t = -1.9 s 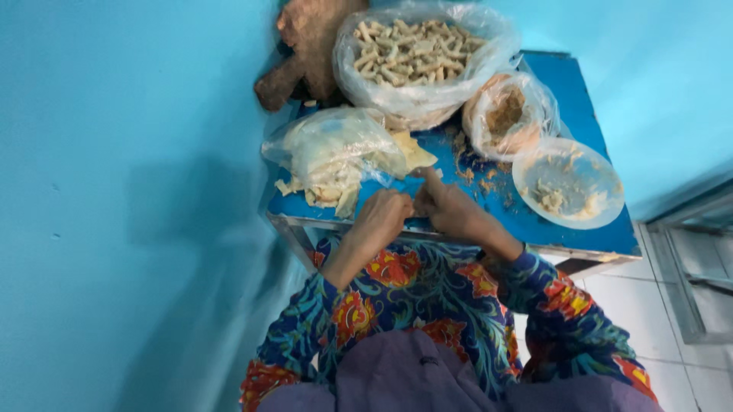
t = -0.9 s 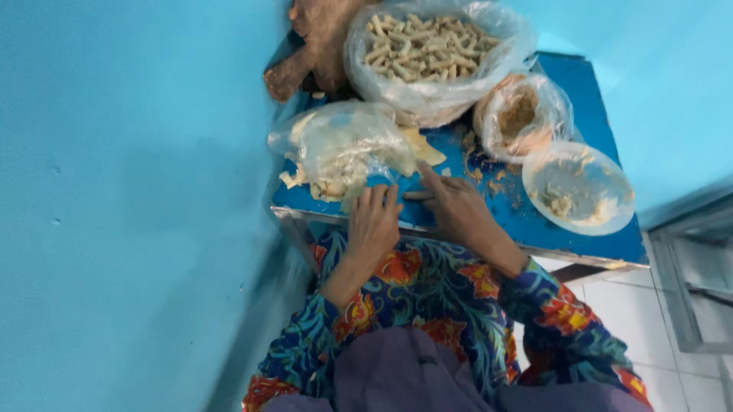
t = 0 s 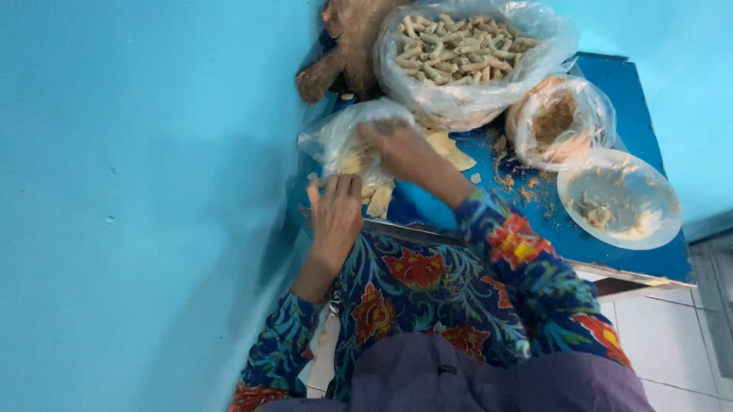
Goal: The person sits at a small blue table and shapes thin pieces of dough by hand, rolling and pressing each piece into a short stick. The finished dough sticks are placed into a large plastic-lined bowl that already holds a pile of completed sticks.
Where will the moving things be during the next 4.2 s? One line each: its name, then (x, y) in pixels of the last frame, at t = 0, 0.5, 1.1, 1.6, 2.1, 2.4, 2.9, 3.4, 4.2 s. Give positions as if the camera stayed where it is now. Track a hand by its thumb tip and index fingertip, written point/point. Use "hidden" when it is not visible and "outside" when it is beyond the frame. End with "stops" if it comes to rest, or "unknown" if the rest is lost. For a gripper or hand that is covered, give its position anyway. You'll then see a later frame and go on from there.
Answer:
clear plastic bag of dough sheets: (349, 137) (346, 146) (346, 149) (340, 149) (355, 155) stops
thin pale dough sheet: hidden hidden hidden hidden (408, 184) (429, 215) (463, 195) (432, 215) (448, 236)
thin pale dough sheet: hidden hidden hidden hidden (383, 178) (412, 202) (372, 169) hidden hidden
left hand: (353, 195)/(356, 180) (363, 191)/(353, 185) (348, 208)/(347, 188) (353, 192)/(349, 175) (389, 199)/(375, 178) (418, 207)/(423, 212) (359, 172)/(367, 149) (371, 189)/(381, 161) (437, 261)/(437, 248)
right hand: (372, 150)/(351, 122) (370, 142)/(361, 110) (355, 128)/(360, 115) (357, 164)/(350, 136) (413, 173)/(411, 151) (438, 213)/(459, 172) (470, 193)/(493, 170) (448, 224)/(437, 197) (490, 183)/(502, 162)

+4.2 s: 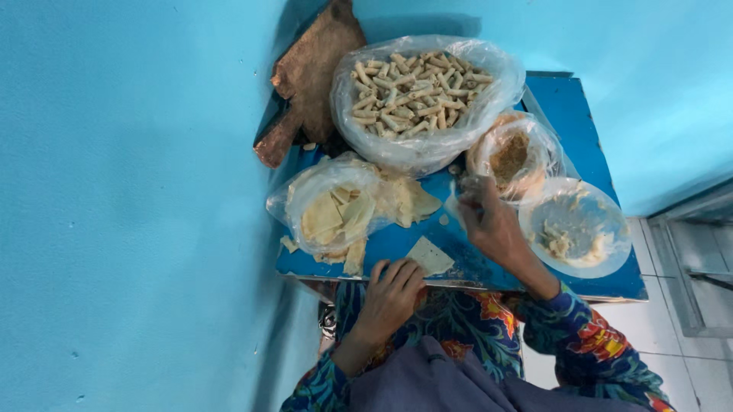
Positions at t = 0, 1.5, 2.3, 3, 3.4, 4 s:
left hand: (423, 283)/(421, 271) (412, 288)/(414, 276) (410, 283)/(420, 272) (419, 284)/(424, 272) (415, 282)/(423, 270) (413, 276)/(407, 259)
right hand: (461, 206)/(469, 187) (581, 291)/(569, 267) (524, 270)/(505, 251) (455, 267)/(424, 247) (486, 224)/(470, 211) (498, 153)/(503, 129)

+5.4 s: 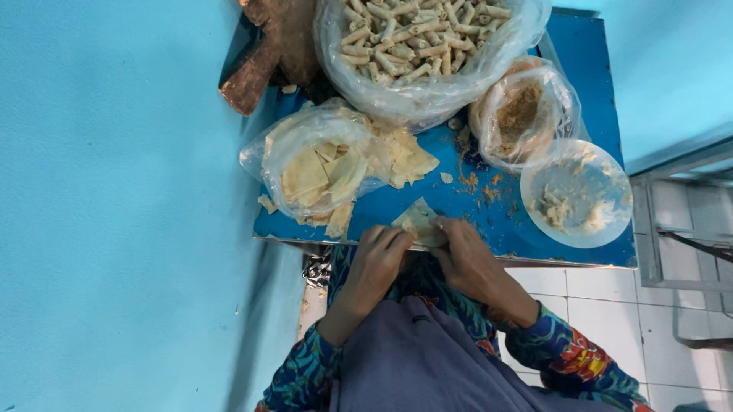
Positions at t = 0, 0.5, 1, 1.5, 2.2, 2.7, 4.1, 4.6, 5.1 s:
left hand: (405, 248)/(412, 236) (404, 244)/(409, 234) (405, 238)/(412, 230) (404, 243)/(412, 231) (403, 229)/(405, 221) (401, 242)/(404, 220) (420, 248)/(422, 235) (404, 229)/(394, 223) (401, 230)/(394, 225)
right hand: (436, 252)/(435, 221) (449, 236)/(441, 215) (434, 245)/(428, 220) (434, 242)/(419, 218) (423, 237)/(417, 201) (437, 239)/(424, 216) (509, 111)/(519, 91) (500, 116)/(516, 90) (431, 245)/(420, 230)

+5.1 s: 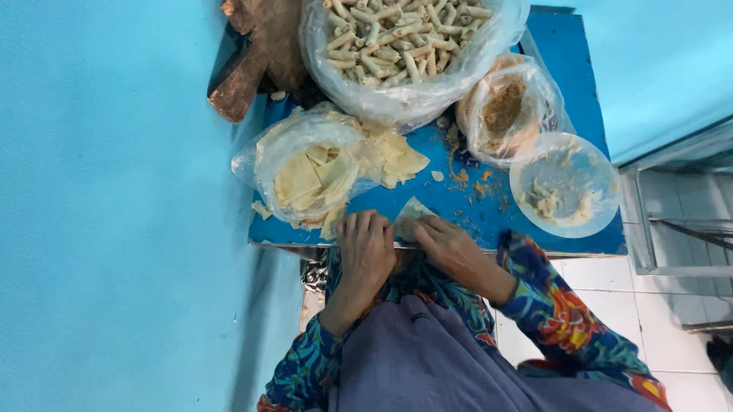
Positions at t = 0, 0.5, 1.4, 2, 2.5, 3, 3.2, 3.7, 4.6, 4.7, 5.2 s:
thin pale dough sheet: (411, 220) (422, 221) (416, 215) (416, 213) (416, 214) (415, 219) (413, 202) (414, 217) stops
left hand: (393, 228)/(386, 224) (408, 236)/(407, 229) (402, 227)/(404, 223) (406, 213)/(402, 216) (399, 233)/(403, 221) (404, 239)/(404, 218) (409, 220)/(407, 199) (403, 223)/(404, 218) (410, 226)/(409, 221) (410, 227)/(408, 223) (401, 230)/(408, 224)
right hand: (423, 242)/(411, 227) (439, 221)/(440, 201) (413, 222)/(412, 198) (423, 214)/(421, 187) (430, 229)/(422, 201) (439, 246)/(423, 214) (433, 232)/(420, 195) (425, 222)/(420, 193) (420, 208)/(414, 176) (431, 205)/(424, 172) (426, 229)/(419, 206)

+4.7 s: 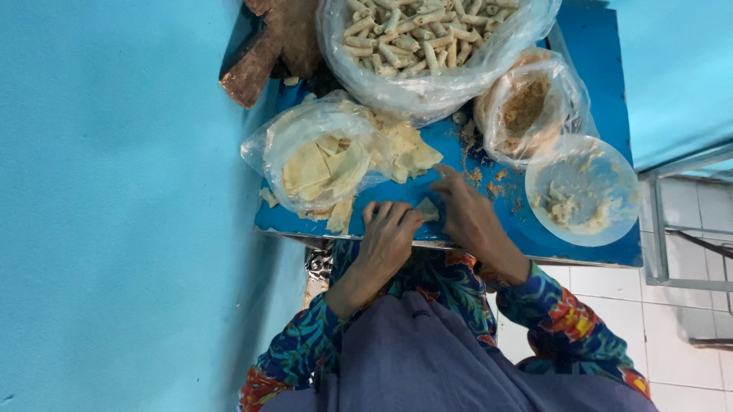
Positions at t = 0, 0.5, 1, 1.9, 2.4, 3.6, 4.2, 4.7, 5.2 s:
thin pale dough sheet: hidden hidden hidden hidden hidden hidden (406, 179) (451, 195) (433, 221)
left hand: (420, 222)/(418, 219) (410, 225)/(417, 219) (413, 218)/(416, 210) (409, 218)/(412, 211) (412, 235)/(413, 210) (341, 191)/(330, 166) (383, 195)/(377, 168) (369, 190)/(369, 170) (417, 252)/(421, 228)
right hand: (442, 202)/(438, 167) (435, 225)/(430, 202) (438, 228)/(429, 194) (435, 220)/(429, 188) (447, 241)/(432, 209) (371, 186)/(343, 161) (419, 181)/(427, 149) (474, 192)/(484, 166) (456, 234)/(456, 204)

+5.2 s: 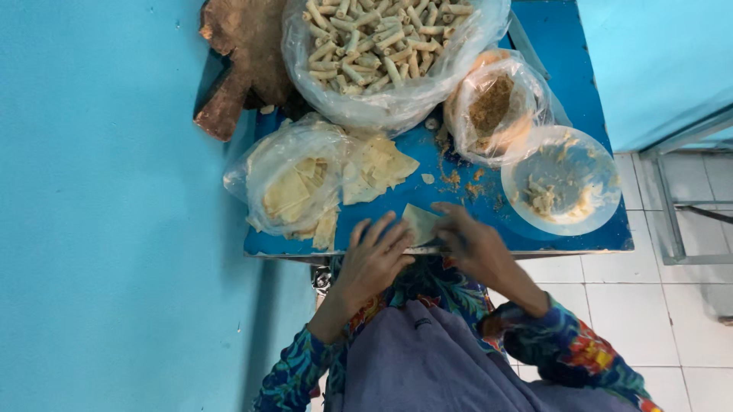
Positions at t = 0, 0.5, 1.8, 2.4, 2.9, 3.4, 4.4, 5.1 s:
left hand: (409, 258)/(409, 234) (409, 261)/(409, 244) (412, 257)/(416, 242) (410, 257)/(414, 243) (413, 255)/(412, 244) (403, 242)/(391, 233) (422, 257)/(413, 236) (419, 258)/(416, 242)
right hand: (445, 236)/(440, 206) (562, 246)/(555, 217) (431, 242)/(414, 210) (458, 209)/(449, 196) (474, 113)/(477, 94) (433, 203)/(436, 192) (442, 229)/(442, 210) (439, 237)/(433, 219)

